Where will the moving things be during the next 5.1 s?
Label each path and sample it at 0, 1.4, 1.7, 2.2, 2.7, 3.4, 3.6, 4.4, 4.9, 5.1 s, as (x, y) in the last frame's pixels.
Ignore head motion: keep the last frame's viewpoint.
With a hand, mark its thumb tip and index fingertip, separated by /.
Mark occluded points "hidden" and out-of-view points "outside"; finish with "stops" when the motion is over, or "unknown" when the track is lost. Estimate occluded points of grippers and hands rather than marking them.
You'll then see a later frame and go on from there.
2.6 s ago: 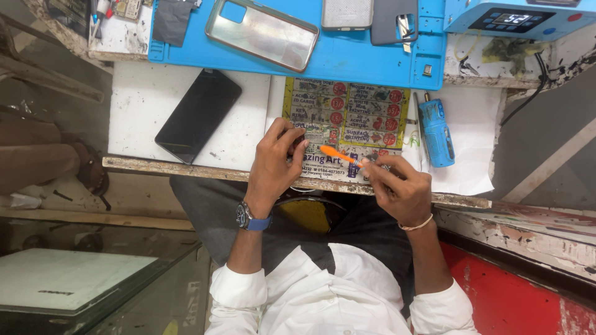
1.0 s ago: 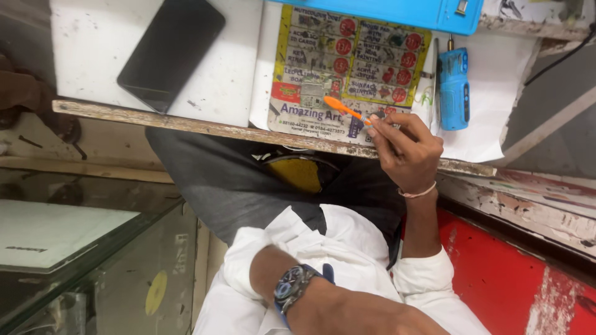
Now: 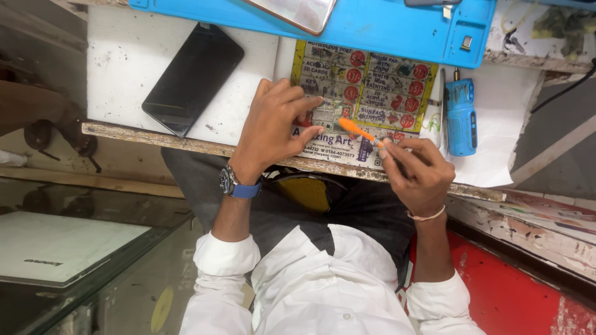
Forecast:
right hand: (383, 151)/(386, 143) (380, 149)/(385, 140) (380, 146)/(383, 139) (380, 148)/(383, 139) (378, 148)/(382, 139) (378, 151)/(381, 141) (378, 152)/(382, 145) (380, 151)/(384, 143) (397, 151)/(389, 134) (398, 156)/(387, 139)

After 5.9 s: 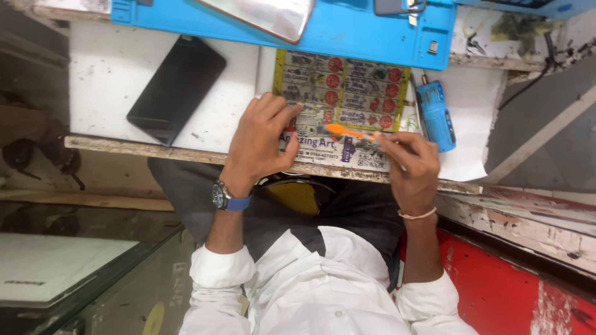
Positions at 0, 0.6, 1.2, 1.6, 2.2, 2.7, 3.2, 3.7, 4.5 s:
orange toothbrush: (366, 136) (362, 137) (359, 134) (360, 136) (356, 135) (358, 136) (355, 137) (355, 136) (353, 140)
right hand: (379, 147)/(372, 131) (380, 146)/(368, 133) (378, 147)/(372, 130) (371, 147)/(367, 131) (366, 144)/(369, 133) stops

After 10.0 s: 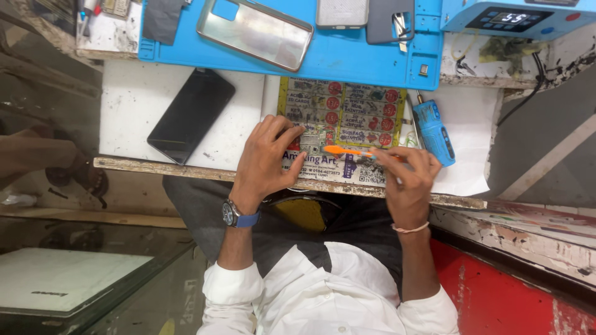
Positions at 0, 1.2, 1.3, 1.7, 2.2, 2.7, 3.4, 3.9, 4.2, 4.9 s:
orange toothbrush: (363, 154) (357, 158) (363, 153) (356, 156) (353, 158) (353, 159) (361, 159) (358, 157) (356, 154) (356, 164)
right hand: (380, 163)/(372, 150) (378, 166)/(368, 153) (379, 166)/(370, 150) (374, 165)/(366, 150) (376, 166)/(365, 152) (376, 166)/(365, 152) (375, 170)/(365, 153) (384, 174)/(367, 154) (385, 172)/(368, 151) (373, 183)/(369, 165)

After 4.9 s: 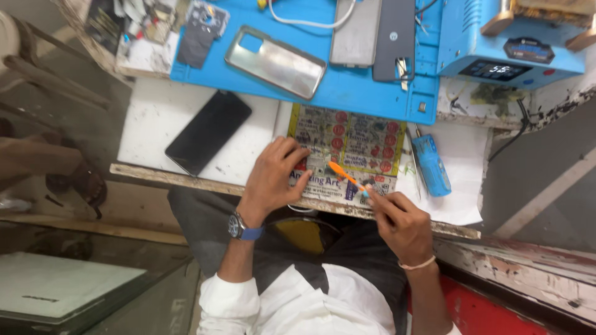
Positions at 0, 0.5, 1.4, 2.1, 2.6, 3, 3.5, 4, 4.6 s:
left hand: (308, 174)/(306, 153) (307, 171)/(305, 151) (310, 170)/(307, 147) (317, 168)/(310, 142) (314, 167)/(305, 140) (317, 168)/(304, 142) stops
right hand: (374, 203)/(371, 186) (366, 203)/(366, 191) (368, 194)/(369, 180) (366, 194)/(364, 180) (366, 194)/(364, 181) (368, 193)/(367, 180) (363, 197)/(361, 184) (367, 192)/(365, 177) (364, 197)/(360, 186)

